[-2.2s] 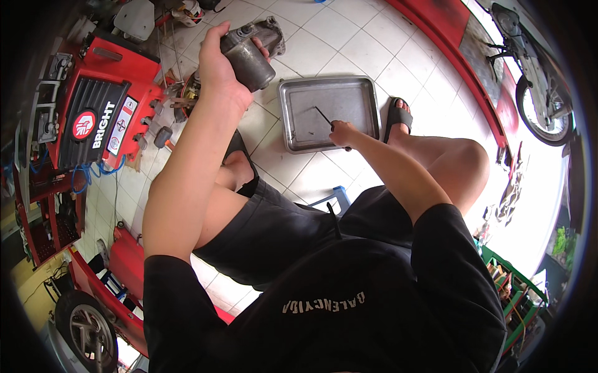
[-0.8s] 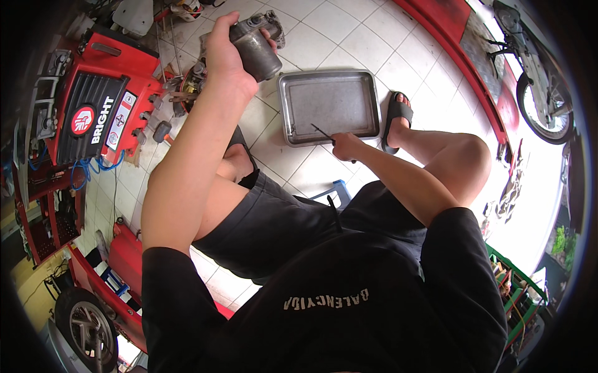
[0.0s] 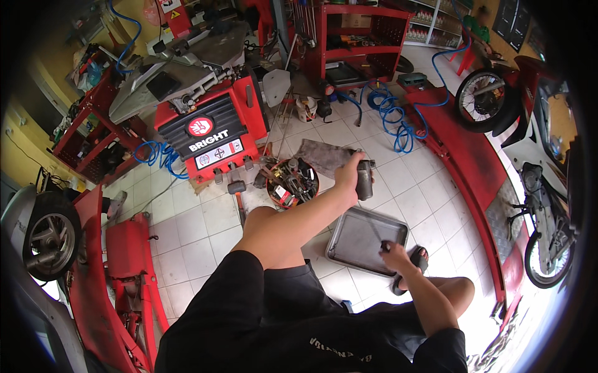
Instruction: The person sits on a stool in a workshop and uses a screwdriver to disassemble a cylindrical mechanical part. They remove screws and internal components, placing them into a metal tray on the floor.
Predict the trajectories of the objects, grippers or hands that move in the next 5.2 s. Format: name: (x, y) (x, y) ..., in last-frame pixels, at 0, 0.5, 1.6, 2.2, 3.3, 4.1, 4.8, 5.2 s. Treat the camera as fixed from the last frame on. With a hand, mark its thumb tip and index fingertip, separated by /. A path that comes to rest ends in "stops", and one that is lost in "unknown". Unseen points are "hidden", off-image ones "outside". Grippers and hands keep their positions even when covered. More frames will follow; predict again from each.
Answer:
long screwdriver with red and black handle: (382, 242) (403, 167) (412, 168) (435, 186) (342, 221) (416, 178) (374, 191) (378, 190)
dark cylindrical motor housing: (363, 182) (365, 188) (383, 202) (353, 202) (336, 183) (367, 202) (372, 216) (374, 219)
grey cast metal motor end cap: (366, 165) (380, 168) (398, 201) (424, 187) (347, 233) (379, 219) hidden hidden
motor armature with shaft: hidden hidden hidden (358, 200) (337, 180) (372, 201) (378, 216) (381, 219)
left hand: (360, 152)/(363, 161) (374, 157)/(381, 170) (389, 221)/(403, 180) (356, 220)/(370, 187) (343, 196)/(342, 166) (370, 213)/(381, 193) (372, 227)/(386, 207) (373, 232)/(388, 209)
right hand: (380, 251)/(381, 245) (398, 203)/(401, 193) (398, 211)/(407, 201) (434, 185)/(420, 192) (346, 238)/(352, 229) (403, 189)/(403, 201) (384, 222)/(395, 224) (388, 224)/(398, 226)

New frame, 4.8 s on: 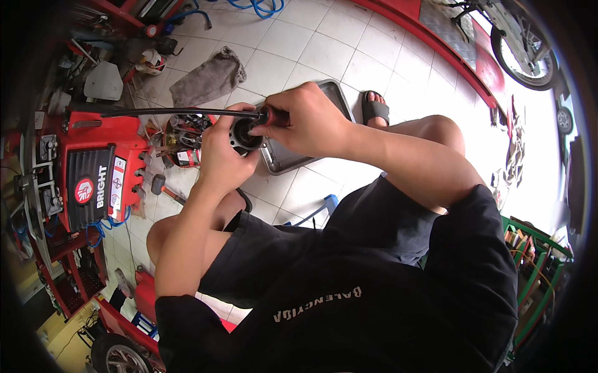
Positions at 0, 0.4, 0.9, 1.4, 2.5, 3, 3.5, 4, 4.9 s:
long screwdriver with red and black handle: (210, 112) (209, 110) (213, 100) (219, 93) (228, 101) (243, 87) (228, 127) (229, 165) (300, 60)
dark cylindrical motor housing: (244, 134) (247, 138) (250, 135) (249, 134) (257, 132) (250, 125) (248, 135) (253, 132) (207, 112)
motor armature with shaft: (249, 131) (251, 134) (254, 130) (254, 130) (263, 129) (255, 122) (253, 136) (258, 134) (305, 89)
left hand: (257, 144)/(253, 108) (261, 152)/(256, 110) (260, 150)/(256, 115) (264, 154)/(259, 113) (269, 146)/(273, 107) (258, 138)/(258, 89) (253, 145)/(256, 92) (262, 148)/(264, 92) (213, 122)/(199, 72)
right hand: (260, 134)/(279, 122) (262, 137)/(282, 127) (266, 133)/(282, 121) (268, 130)/(292, 122) (275, 134)/(295, 125) (273, 135)/(295, 117) (267, 138)/(283, 129) (272, 140)/(291, 135) (311, 80)/(317, 84)

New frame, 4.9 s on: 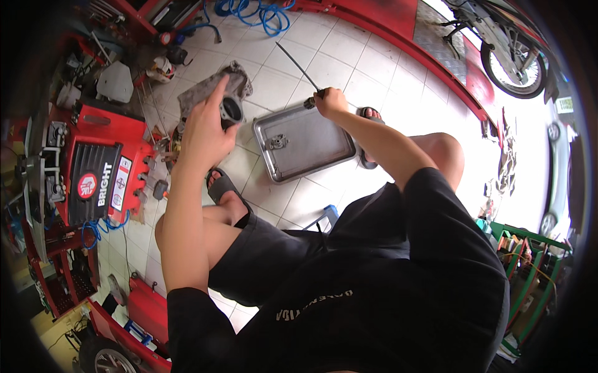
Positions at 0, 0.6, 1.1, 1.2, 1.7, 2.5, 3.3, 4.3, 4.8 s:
long screwdriver with red and black handle: (306, 76) (326, 126) (321, 140) (323, 140) (325, 133) (307, 79) (322, 83) (326, 98) (336, 95)
dark cylindrical motor housing: (230, 112) (235, 108) (262, 117) (262, 118) (257, 121) (223, 94) (305, 94) (327, 123) (327, 123)
motor armature with shaft: (311, 103) (306, 132) (301, 141) (302, 140) (304, 138) (302, 133) stops
left hand: (234, 122)/(226, 76) (232, 119)/(235, 74) (254, 126)/(264, 83) (255, 126)/(264, 84) (250, 130)/(261, 85) (237, 92)/(226, 62) (270, 116)/(229, 83) (251, 113)/(243, 82) (245, 137)/(232, 111)
right hand: (316, 95)/(321, 99) (317, 133)/(316, 142) (307, 144)/(308, 153) (309, 143)/(312, 151) (313, 137)/(318, 144) (287, 86)/(286, 89) (307, 102)/(322, 109) (327, 114)/(338, 118) (358, 97)/(348, 91)

